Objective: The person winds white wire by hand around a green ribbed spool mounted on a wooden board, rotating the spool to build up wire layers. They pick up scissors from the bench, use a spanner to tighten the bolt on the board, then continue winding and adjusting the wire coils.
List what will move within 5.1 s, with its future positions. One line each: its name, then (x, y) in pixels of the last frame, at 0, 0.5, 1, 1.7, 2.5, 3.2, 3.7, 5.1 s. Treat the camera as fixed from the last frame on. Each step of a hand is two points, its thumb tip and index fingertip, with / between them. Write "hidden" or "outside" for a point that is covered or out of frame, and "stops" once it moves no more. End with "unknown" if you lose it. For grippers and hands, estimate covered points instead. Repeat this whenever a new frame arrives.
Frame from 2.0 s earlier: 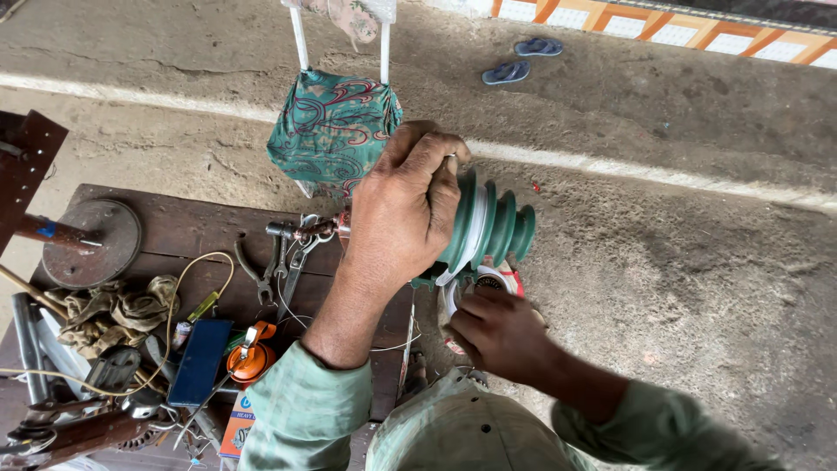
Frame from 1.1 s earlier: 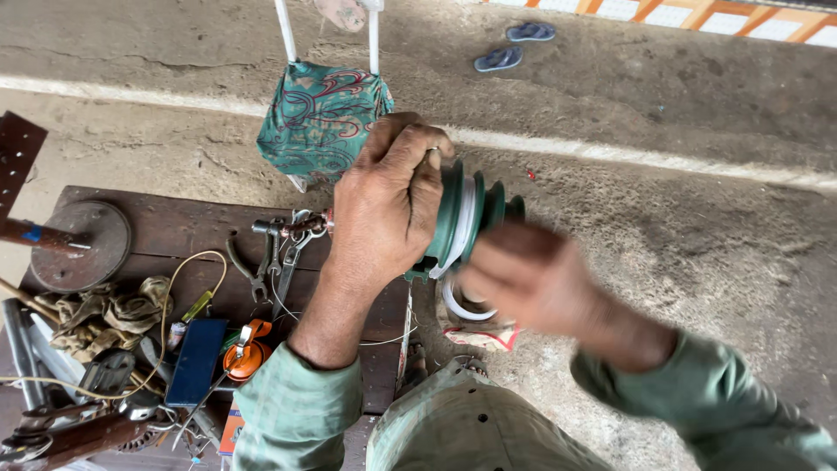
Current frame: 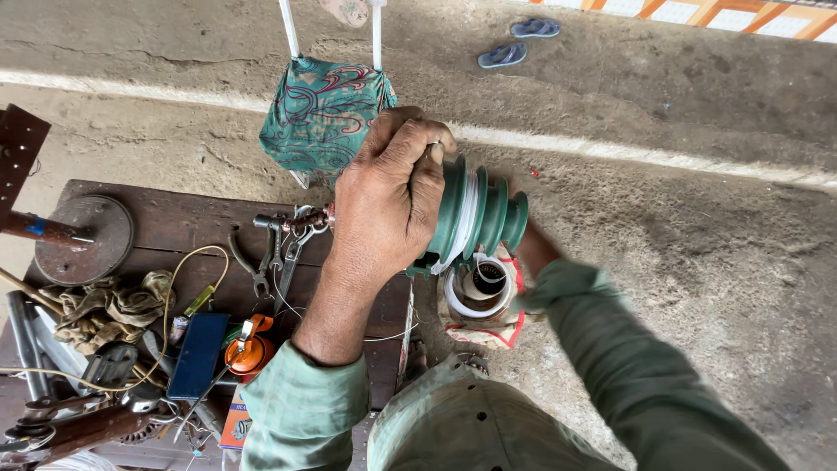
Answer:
right hand: (452, 183)/(453, 171) (470, 277)/(482, 271) (432, 285)/(455, 274) (445, 254)/(458, 237) (442, 249)/(446, 232) (465, 174)/(464, 176) (452, 306)/(462, 306) (424, 317)/(435, 318)

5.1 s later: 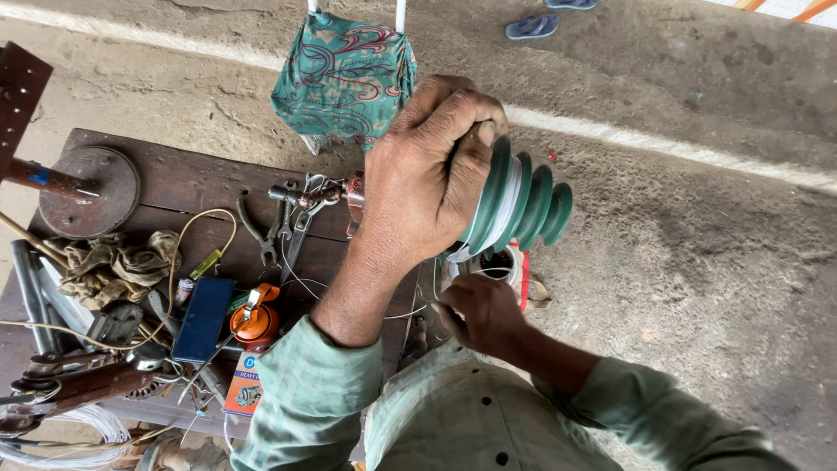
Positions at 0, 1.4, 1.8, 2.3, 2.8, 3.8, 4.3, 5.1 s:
white wire: (506, 204) (505, 201) (512, 203) (509, 204) (510, 205) (483, 215) (488, 209) (476, 205)
left hand: (480, 129)/(493, 128) (459, 177)/(437, 87) (471, 179)/(457, 100) (471, 184)/(461, 100) (470, 183)/(457, 101) stops
right hand: (438, 303)/(449, 306) (474, 143)/(483, 149) (427, 299)/(441, 302) (486, 117)/(501, 132) (456, 306)/(467, 305) (506, 188)/(517, 187) (430, 270)/(440, 280) (448, 220)/(456, 226)

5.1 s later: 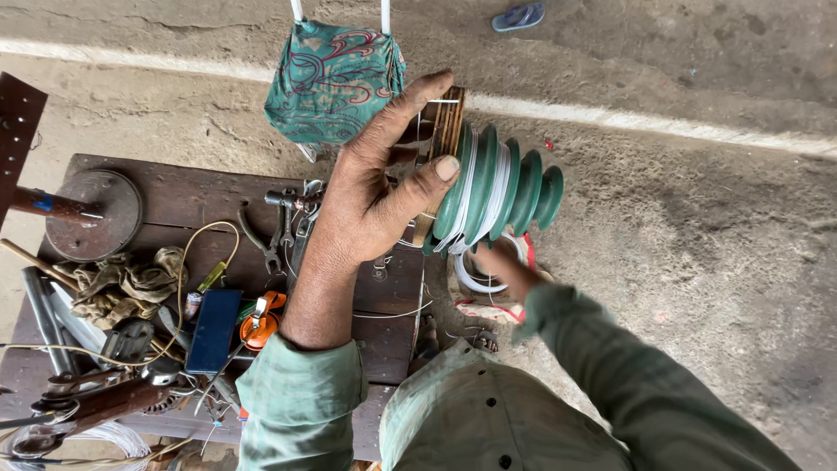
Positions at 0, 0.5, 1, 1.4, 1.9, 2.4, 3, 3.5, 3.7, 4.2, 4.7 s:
right hand: (447, 214)/(455, 220) (498, 167)/(532, 151) (435, 260)/(447, 274) (492, 157)/(531, 140) (430, 267)/(443, 280) (499, 67)/(534, 67) (450, 294)/(468, 285) (442, 221)/(457, 234) (430, 304)/(449, 306) (473, 102)/(494, 113) (452, 309)/(458, 305)

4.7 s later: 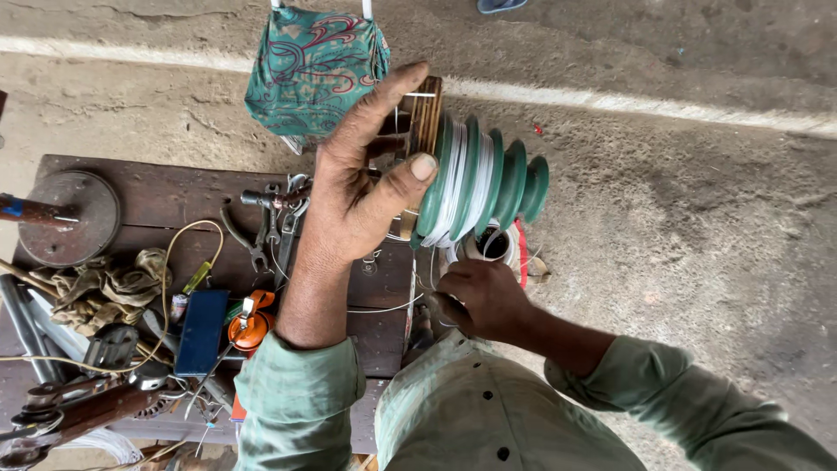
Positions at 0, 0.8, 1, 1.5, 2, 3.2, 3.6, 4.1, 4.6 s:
white wire: (455, 186) (429, 193) (433, 193) (453, 191) stops
right hand: (441, 303)/(448, 299) (425, 218)/(425, 211) (427, 285)/(426, 276) (482, 133)/(520, 113) (421, 249)/(431, 255) (449, 289)/(461, 280) (453, 111)/(472, 108) (425, 296)/(440, 295) (462, 87)/(485, 96)

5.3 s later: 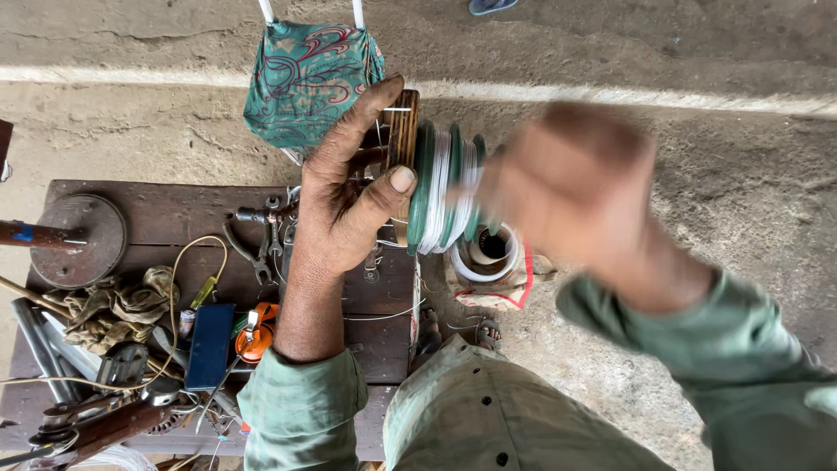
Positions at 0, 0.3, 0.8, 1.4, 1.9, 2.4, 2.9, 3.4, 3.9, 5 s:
right hand: (460, 202)/(477, 178) (443, 151)/(459, 164) (443, 258)/(473, 251) (423, 267)/(432, 272) (442, 73)/(474, 70) (419, 303)/(431, 300) (443, 114)/(462, 119) (434, 312)/(451, 306) (430, 160)/(443, 168) (424, 246)/(433, 255)

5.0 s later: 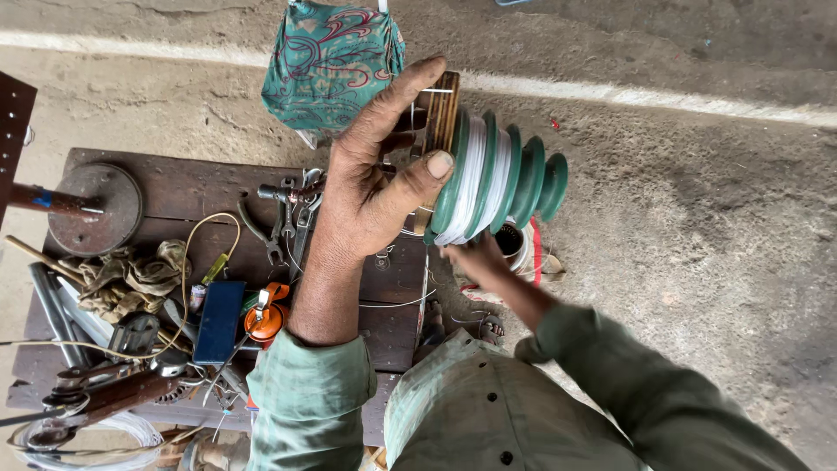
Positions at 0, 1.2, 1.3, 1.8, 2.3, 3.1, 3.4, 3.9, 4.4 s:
right hand: (438, 236)/(446, 246) (466, 243)/(510, 236) (488, 145)/(541, 128) (437, 265)/(444, 268) (486, 66)/(521, 63) (483, 133)/(525, 122) (453, 166)/(470, 178) (473, 215)/(497, 196) (442, 230)/(448, 217)

